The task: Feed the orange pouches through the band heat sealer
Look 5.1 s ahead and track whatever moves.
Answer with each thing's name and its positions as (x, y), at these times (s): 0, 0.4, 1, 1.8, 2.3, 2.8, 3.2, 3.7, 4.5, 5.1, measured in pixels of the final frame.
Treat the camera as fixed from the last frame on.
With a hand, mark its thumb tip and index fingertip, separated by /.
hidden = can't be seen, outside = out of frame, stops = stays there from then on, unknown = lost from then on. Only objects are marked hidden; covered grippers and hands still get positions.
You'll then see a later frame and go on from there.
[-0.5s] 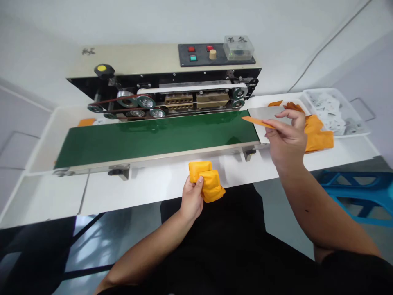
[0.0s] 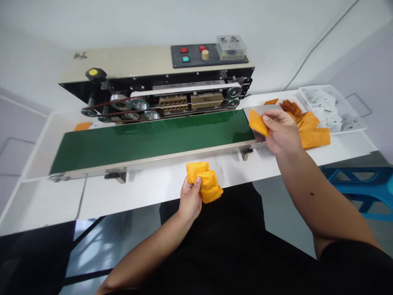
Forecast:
orange pouch: (259, 124) (264, 102) (249, 105) (227, 108) (93, 125) stops
orange pouch: hidden hidden hidden hidden hidden (211, 180) (212, 176) (225, 174) (252, 100) (239, 101)
left hand: (199, 177)/(198, 174) (199, 177)/(198, 174) (198, 177)/(197, 173) (198, 176)/(198, 173) (197, 176)/(198, 173) (204, 174)/(201, 172) (199, 170)/(201, 168) (208, 173)/(209, 171) (207, 173)/(206, 174) (205, 172)/(205, 173)
right hand: (262, 116)/(267, 116) (269, 102)/(274, 103) (253, 106)/(260, 107) (241, 111)/(245, 110) (228, 135)/(234, 135) (215, 185)/(216, 180) (219, 177)/(221, 178) (227, 173)/(222, 168) (252, 109)/(259, 104) (243, 109)/(249, 105)

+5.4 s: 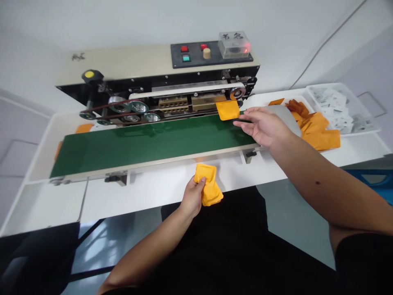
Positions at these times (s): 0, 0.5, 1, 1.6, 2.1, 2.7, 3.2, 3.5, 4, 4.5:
bunch of orange pouches: (209, 184) (210, 181) (211, 178) (209, 175) stops
orange pouch: hidden hidden (220, 183) (226, 174) (234, 182) (263, 117) (249, 105) (243, 104) (220, 110) (220, 110)
right hand: (240, 112)/(248, 112) (222, 193)/(224, 186) (220, 186)/(221, 184) (229, 177)/(229, 175) (235, 180)/(236, 181) (264, 118)/(274, 117) (249, 108)/(259, 106) (247, 106)/(254, 105) (249, 114)/(258, 117) (222, 186)/(223, 176)

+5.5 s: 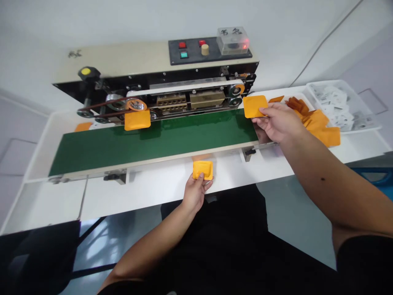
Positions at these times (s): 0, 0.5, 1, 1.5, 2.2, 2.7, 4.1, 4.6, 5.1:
bunch of orange pouches: (203, 170) (203, 170) (204, 171) (216, 176) (256, 126) (251, 100) (61, 148) stops
orange pouch: (255, 107) (244, 102) (218, 108) (218, 108) (218, 108) (218, 108) (218, 108) hidden hidden
left hand: (204, 171)/(202, 172) (203, 171)/(202, 171) (203, 171)/(203, 171) (215, 178)/(215, 177) (210, 180)/(208, 178) stops
right hand: (260, 110)/(261, 107) (249, 106)/(253, 104) (238, 152)/(241, 152) (220, 180)/(219, 174) (257, 131)/(263, 125) (251, 107)/(257, 101) unknown

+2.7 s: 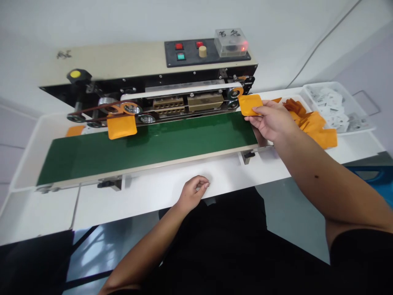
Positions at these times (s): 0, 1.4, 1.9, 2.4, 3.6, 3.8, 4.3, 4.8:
bunch of orange pouches: (251, 105) (47, 161) (47, 161) (47, 161) (47, 161) (47, 161) hidden hidden
stack of orange pouches: hidden (322, 137) (316, 134) (321, 138) (225, 194) (217, 196) (221, 195) (217, 186)
orange pouch: hidden hidden hidden hidden hidden hidden (231, 185) (246, 160)
left hand: (208, 185)/(208, 184) (206, 183)/(205, 184) (207, 184)/(206, 185) (207, 183)/(206, 185) (224, 184)/(225, 181) (223, 185)/(222, 183) (219, 176)/(219, 177) (212, 172)/(214, 174)

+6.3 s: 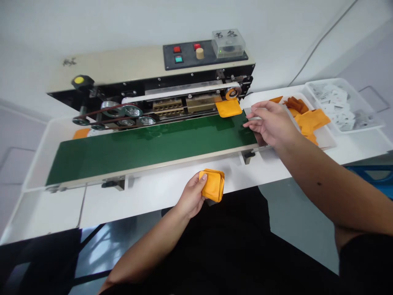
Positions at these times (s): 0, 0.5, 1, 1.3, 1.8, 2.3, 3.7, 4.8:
stack of orange pouches: (212, 185) (216, 183) (215, 176) (216, 177) (221, 178) (220, 175) (212, 175) (216, 179)
orange pouch: hidden hidden hidden hidden (226, 171) (228, 163) (234, 106) (179, 119)
left hand: (207, 173)/(210, 176) (211, 172)/(214, 173) (212, 169)/(211, 168) (212, 170)/(212, 169) (220, 173)/(218, 168) (223, 172)/(214, 163) (211, 173)/(206, 167) (213, 175)/(212, 172)
right hand: (249, 110)/(254, 108) (227, 181)/(225, 174) (220, 180)/(220, 170) (222, 179)/(226, 174) (229, 165)/(228, 158) (230, 166)/(230, 164) (244, 107)/(247, 107) (225, 180)/(224, 170)

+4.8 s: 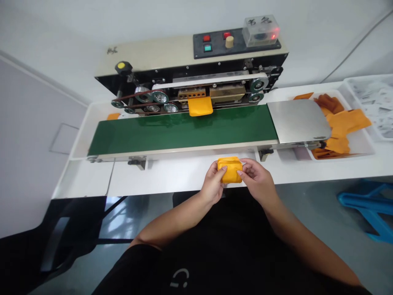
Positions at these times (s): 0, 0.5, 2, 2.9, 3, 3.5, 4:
orange pouch: hidden (234, 168) (280, 92) (233, 100) stops
left hand: (227, 165)/(225, 162) (230, 164)/(223, 158) (231, 167)/(222, 159) (230, 165)/(222, 158) (231, 165)/(223, 158) (236, 169)/(227, 162) (235, 168)/(229, 163)
right hand: (238, 171)/(239, 163) (236, 170)/(237, 159) (281, 100)/(287, 99) (259, 144)/(259, 143) (252, 160)/(251, 156) (238, 175)/(238, 170) (247, 168)/(246, 164)

